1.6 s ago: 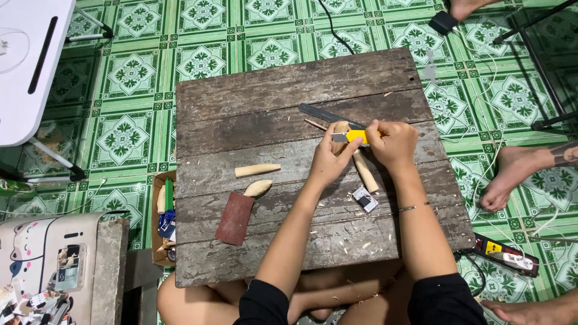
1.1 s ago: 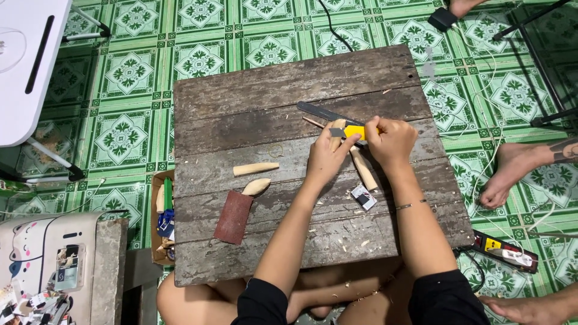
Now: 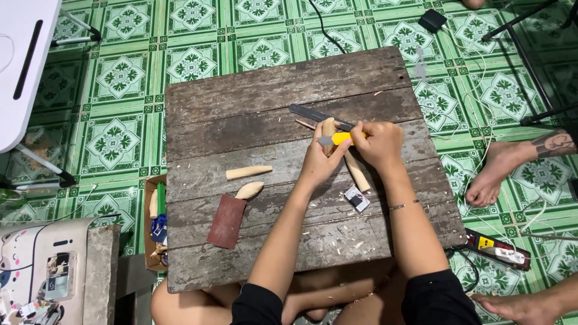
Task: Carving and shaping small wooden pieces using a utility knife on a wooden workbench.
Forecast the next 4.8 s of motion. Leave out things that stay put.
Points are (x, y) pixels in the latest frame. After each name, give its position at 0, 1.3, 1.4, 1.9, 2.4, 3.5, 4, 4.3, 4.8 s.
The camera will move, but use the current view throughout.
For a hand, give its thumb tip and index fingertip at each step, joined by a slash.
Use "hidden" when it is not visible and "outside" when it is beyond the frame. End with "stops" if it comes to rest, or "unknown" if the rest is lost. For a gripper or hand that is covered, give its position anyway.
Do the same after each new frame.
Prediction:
left hand: (351, 138)/(337, 124) (356, 141)/(339, 132) (356, 141)/(337, 131) (353, 139)/(339, 130) (353, 137)/(337, 133) (349, 136)/(334, 130) (348, 133)/(335, 141) (324, 127)/(336, 129) (352, 140)/(341, 120)

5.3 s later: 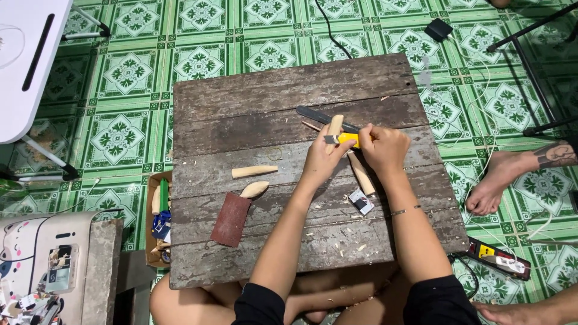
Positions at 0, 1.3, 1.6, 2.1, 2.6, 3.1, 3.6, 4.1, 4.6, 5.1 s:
left hand: (361, 139)/(347, 129) (359, 137)/(344, 122) (361, 139)/(346, 128) (352, 135)/(337, 139) (358, 144)/(345, 133) (359, 139)/(342, 144) (361, 142)/(345, 141) (357, 139)/(341, 143) (362, 144)/(345, 142) (361, 145)/(346, 140)

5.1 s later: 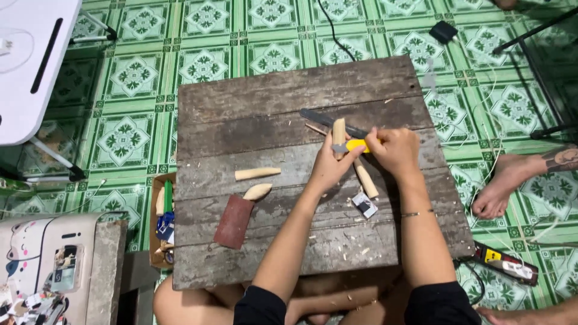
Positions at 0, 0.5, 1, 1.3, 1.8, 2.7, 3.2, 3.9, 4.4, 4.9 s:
left hand: (364, 147)/(349, 141) (364, 144)/(347, 144) (365, 147)/(351, 134) (367, 146)/(351, 141) (369, 144)/(351, 144) (355, 148)/(346, 126) (366, 145)/(348, 117) (364, 142)/(345, 120) stops
right hand: (371, 133)/(378, 150) (374, 128)/(378, 149) (374, 128)/(379, 149) (375, 128)/(379, 149) (377, 127)/(381, 146) (376, 127)/(378, 149) (377, 128)/(380, 149) (380, 127)/(382, 147) (383, 125)/(381, 146) (376, 124)/(378, 146)

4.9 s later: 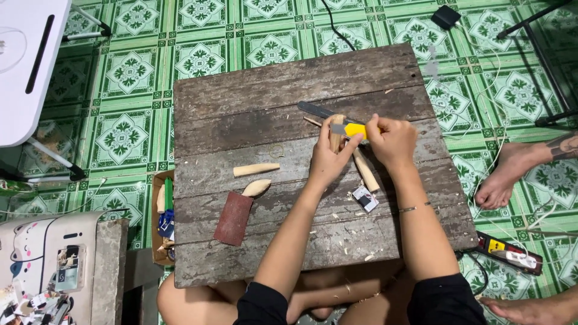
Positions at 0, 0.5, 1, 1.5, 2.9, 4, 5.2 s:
yellow utility knife: (358, 131) (357, 135) (357, 127) (370, 116) (355, 128) (362, 127) (355, 125)
tapered light wooden piece: (336, 134) (337, 133) (334, 135) (329, 127) (338, 114) (343, 116) (331, 113)
left hand: (362, 135)/(343, 117) (362, 136)/(345, 116) (355, 132)/(339, 128) (331, 123)/(335, 112) (328, 125)/(333, 108) (333, 126)/(337, 109) (322, 123)/(326, 109)
right hand: (375, 116)/(377, 138) (375, 121)/(379, 142) (376, 118)/(376, 138) (388, 107)/(382, 134) (371, 119)/(372, 134) (381, 115)/(381, 134) (352, 132)/(355, 117)

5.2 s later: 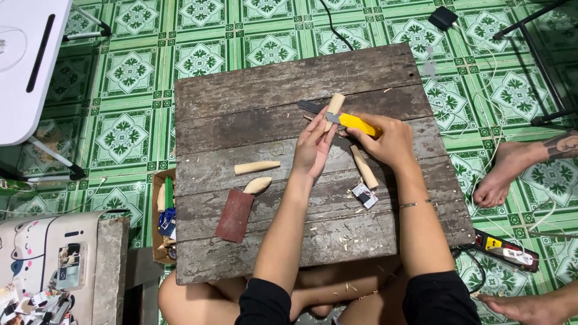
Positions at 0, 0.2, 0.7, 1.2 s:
yellow utility knife: (356, 124) (356, 124) (356, 122) (432, 85)
right hand: (353, 131)/(356, 116) (353, 131)/(356, 116) (354, 130)/(357, 114) (407, 96)/(420, 91)

